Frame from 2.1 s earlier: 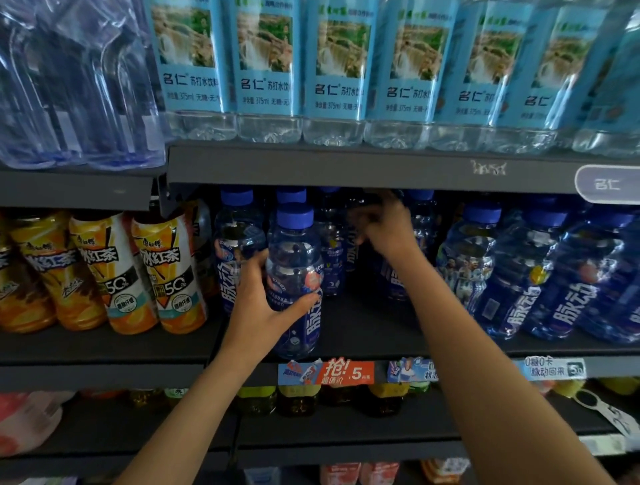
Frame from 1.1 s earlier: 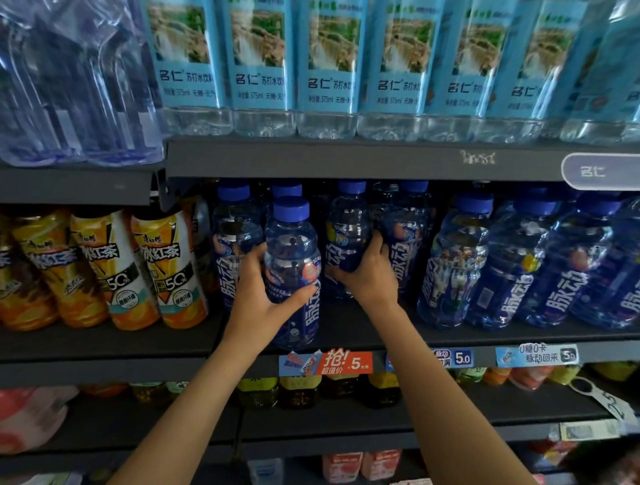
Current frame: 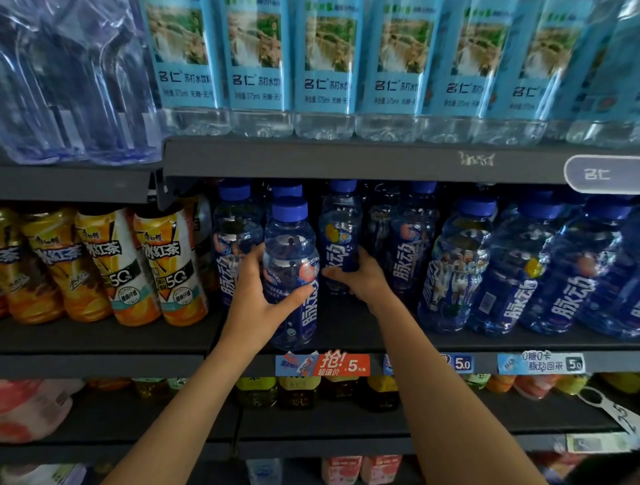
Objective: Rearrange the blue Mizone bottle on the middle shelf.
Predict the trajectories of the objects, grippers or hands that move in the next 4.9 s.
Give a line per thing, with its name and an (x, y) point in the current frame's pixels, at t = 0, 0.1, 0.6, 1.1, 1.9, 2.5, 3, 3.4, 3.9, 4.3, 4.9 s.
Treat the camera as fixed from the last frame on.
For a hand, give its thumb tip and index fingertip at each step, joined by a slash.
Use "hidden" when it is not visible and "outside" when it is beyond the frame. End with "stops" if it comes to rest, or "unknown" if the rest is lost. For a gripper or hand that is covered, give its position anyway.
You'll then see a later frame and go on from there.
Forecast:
blue Mizone bottle with peach label: (291, 273) (292, 273) (291, 273) (285, 271) (254, 273) (255, 269) (255, 269) (257, 271) (258, 271) (300, 276) (367, 266)
blue Mizone bottle with lemon label: (340, 237) (337, 236) (337, 238) (342, 268) (403, 256) (403, 256) (403, 256) (401, 254) (345, 241) (338, 232) (338, 232)
left hand: (311, 290)/(281, 244) (315, 290)/(282, 244) (319, 288)/(281, 245) (309, 285)/(268, 243) (280, 285)/(229, 244) (276, 284)/(233, 243) (279, 285)/(235, 244) (279, 284)/(237, 245) (279, 285)/(236, 244) (322, 288)/(276, 253) (305, 285)/(274, 252)
right hand: (320, 271)/(341, 248) (319, 270)/(342, 248) (328, 276)/(352, 258) (344, 314)/(354, 290) (336, 259)/(350, 246) (321, 252)/(345, 246) (342, 258)/(352, 240) (372, 267)/(430, 243) (319, 256)/(363, 243) (337, 293)/(340, 276) (358, 306)/(374, 263)

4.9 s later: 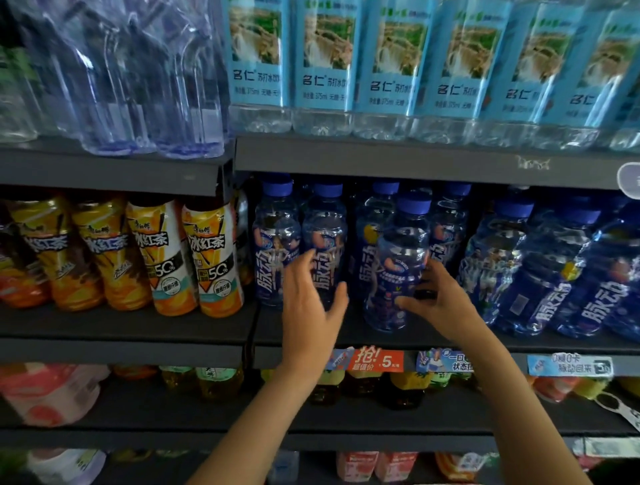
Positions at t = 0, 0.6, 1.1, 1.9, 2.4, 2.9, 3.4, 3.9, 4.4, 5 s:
blue Mizone bottle with peach label: (277, 242) (274, 240) (281, 218) (281, 218) (281, 218) (281, 218) (281, 218) (277, 242) (283, 242) (282, 240)
blue Mizone bottle with peach label: (324, 242) (319, 244) (251, 273) (253, 269) (254, 270) (253, 269) (329, 253) (330, 243) (329, 242) (331, 198)
blue Mizone bottle with lime label: hidden hidden (310, 222) (325, 219) (326, 218) (325, 224) hidden hidden hidden hidden
left hand: (345, 281)/(315, 248) (294, 280)/(258, 244) (287, 293)/(251, 253) (280, 293)/(251, 248) (282, 292)/(252, 249) (288, 292)/(252, 246) (352, 268)/(307, 237) (292, 280)/(258, 253) (300, 277)/(263, 263) (293, 274)/(258, 260)
right hand: (392, 304)/(406, 263) (303, 251)/(347, 230) (324, 258)/(331, 251) (318, 245)/(341, 234) (328, 246)/(342, 233) (322, 267)/(323, 239) (324, 303)/(341, 272) (319, 275)/(346, 267) (314, 276)/(350, 263) (370, 266)/(383, 257)

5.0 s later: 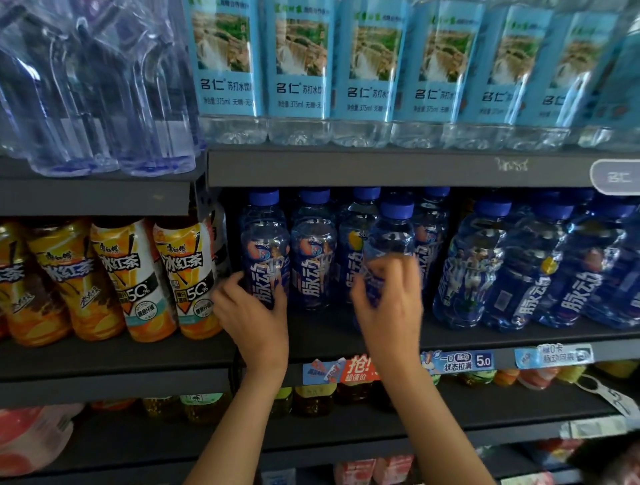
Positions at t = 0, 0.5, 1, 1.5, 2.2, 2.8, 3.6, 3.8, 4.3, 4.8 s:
blue Mizone bottle with peach label: (388, 258) (379, 269) (383, 270) (326, 277) (302, 280) (271, 282) stops
blue Mizone bottle with peach label: (265, 252) (264, 207) stops
blue Mizone bottle with lime label: (472, 263) (472, 263) (462, 257) (379, 275) (359, 279) (327, 279) stops
left hand: (279, 287)/(241, 275) (399, 290)/(357, 250) (405, 293)/(357, 251) (353, 298)/(298, 258) (321, 319)/(276, 274) (284, 323)/(249, 273) (385, 312)/(386, 282) (427, 306)/(431, 276) (441, 276)/(404, 250) (440, 260)/(407, 235)
right hand: (357, 274)/(371, 265) (406, 297)/(418, 264) (435, 285)/(488, 265) (364, 318)/(388, 284) (342, 332)/(363, 294) (308, 331)/(336, 296) (445, 289)/(463, 285) (516, 282)/(561, 277) (485, 291)/(520, 289) (492, 289)/(539, 264)

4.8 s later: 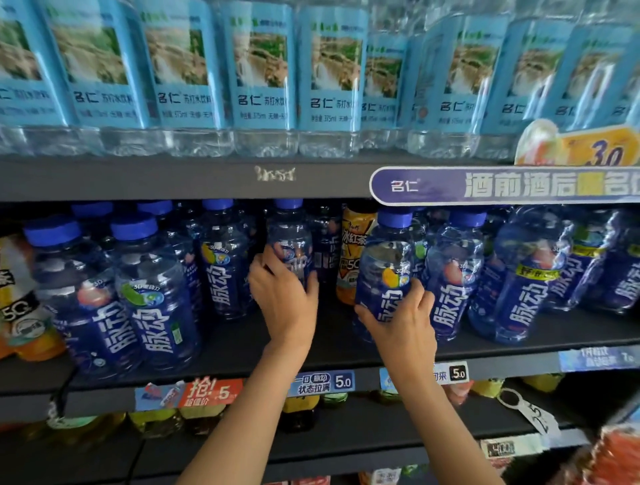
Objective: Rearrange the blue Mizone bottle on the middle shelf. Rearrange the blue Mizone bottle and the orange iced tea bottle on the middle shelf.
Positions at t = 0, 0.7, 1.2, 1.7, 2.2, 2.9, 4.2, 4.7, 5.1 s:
blue Mizone bottle with lemon label: (386, 275) (392, 276) (387, 279) (387, 279) (387, 279) (387, 279) (387, 279) (322, 279) (345, 268)
orange iced tea bottle: (355, 252) (342, 258) (237, 302) outside outside (26, 290) (9, 296) stops
left hand: (311, 273)/(274, 246) (362, 273)/(331, 256) (266, 352)/(209, 315) outside outside outside (275, 313)/(268, 287) (304, 319)/(283, 283) (245, 288)/(211, 262)
right hand: (358, 304)/(412, 275) (370, 306)/(416, 271) (220, 375)/(252, 318) outside outside/(26, 313) outside/(51, 296) (374, 292)/(413, 278) (296, 317)/(337, 300) (319, 300)/(360, 292)

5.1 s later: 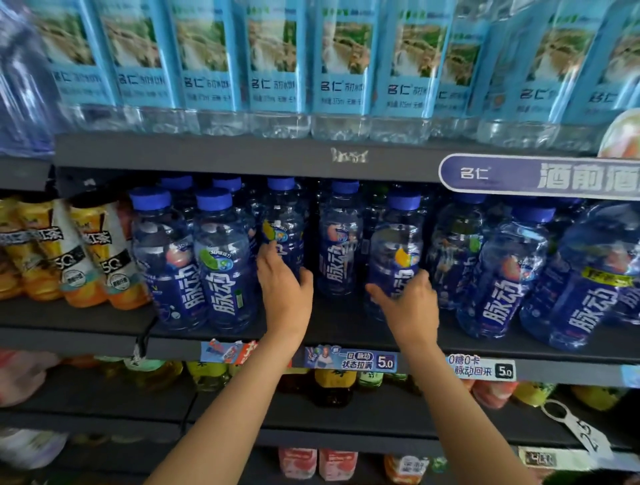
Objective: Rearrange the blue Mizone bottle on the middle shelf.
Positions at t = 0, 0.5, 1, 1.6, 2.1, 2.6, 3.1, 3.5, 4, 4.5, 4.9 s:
blue Mizone bottle with lemon label: (283, 230) (285, 231) (287, 234) (284, 234) (283, 195) stops
blue Mizone bottle with lemon label: (395, 256) (413, 254) (413, 254) (413, 254) (407, 250) (290, 262) (268, 256) (282, 261) stops
blue Mizone bottle with peach label: (507, 272) (507, 272) (507, 272) (507, 272) (507, 272) (507, 272) (507, 272) (507, 274) (370, 268) (331, 261) (331, 263)
blue Mizone bottle with peach label: (340, 238) (342, 239) (332, 236) (333, 237) (340, 202) stops
left hand: (300, 265)/(271, 239) (294, 273)/(265, 259) (294, 271)/(263, 263) (297, 273)/(262, 264) (342, 290)/(332, 253) (246, 299)/(205, 274) (301, 299)/(285, 263) (390, 314)/(390, 276) (326, 311)/(309, 282) (291, 303)/(255, 283) (293, 300)/(273, 281)
right hand: (368, 283)/(408, 280) (333, 272)/(367, 251) (313, 268)/(351, 255) (324, 268)/(352, 253) (382, 276)/(429, 261) (260, 293)/(313, 271) (329, 273)/(362, 259) (470, 303)/(510, 306) (339, 311)/(390, 288) (316, 317)/(344, 298) (342, 298)/(364, 283)

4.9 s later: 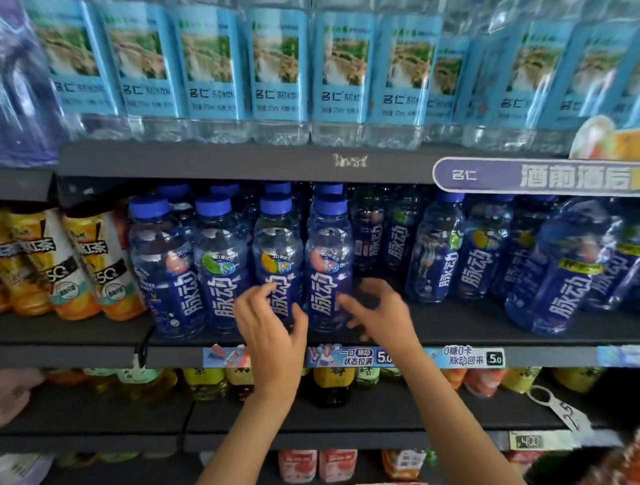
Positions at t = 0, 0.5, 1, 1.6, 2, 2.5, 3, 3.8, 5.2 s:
blue Mizone bottle with lime label: (437, 248) (434, 248) (423, 265) (369, 241) stops
blue Mizone bottle with lemon label: (483, 247) (483, 247) (483, 247) (483, 247) (483, 247) (483, 247) (479, 245) (376, 263) (366, 263)
large blue Mizone bottle with yellow band: (563, 266) (563, 266) (563, 266) (563, 266) (563, 266) (563, 266) (563, 266) (563, 266) (612, 271)
left hand: (295, 301)/(275, 282) (389, 288)/(386, 259) (425, 297)/(392, 270) (346, 304)/(303, 280) (342, 303)/(301, 283) (342, 303)/(304, 288) (342, 300)/(303, 289) (343, 303)/(309, 294) (537, 265)/(490, 244)
right hand: (341, 297)/(361, 282) (408, 278)/(444, 271) (417, 316)/(420, 293) (366, 281)/(377, 256) (356, 275)/(385, 259) (391, 269)/(418, 250) (457, 265)/(499, 254) (355, 287)/(398, 270) (594, 287)/(628, 277)

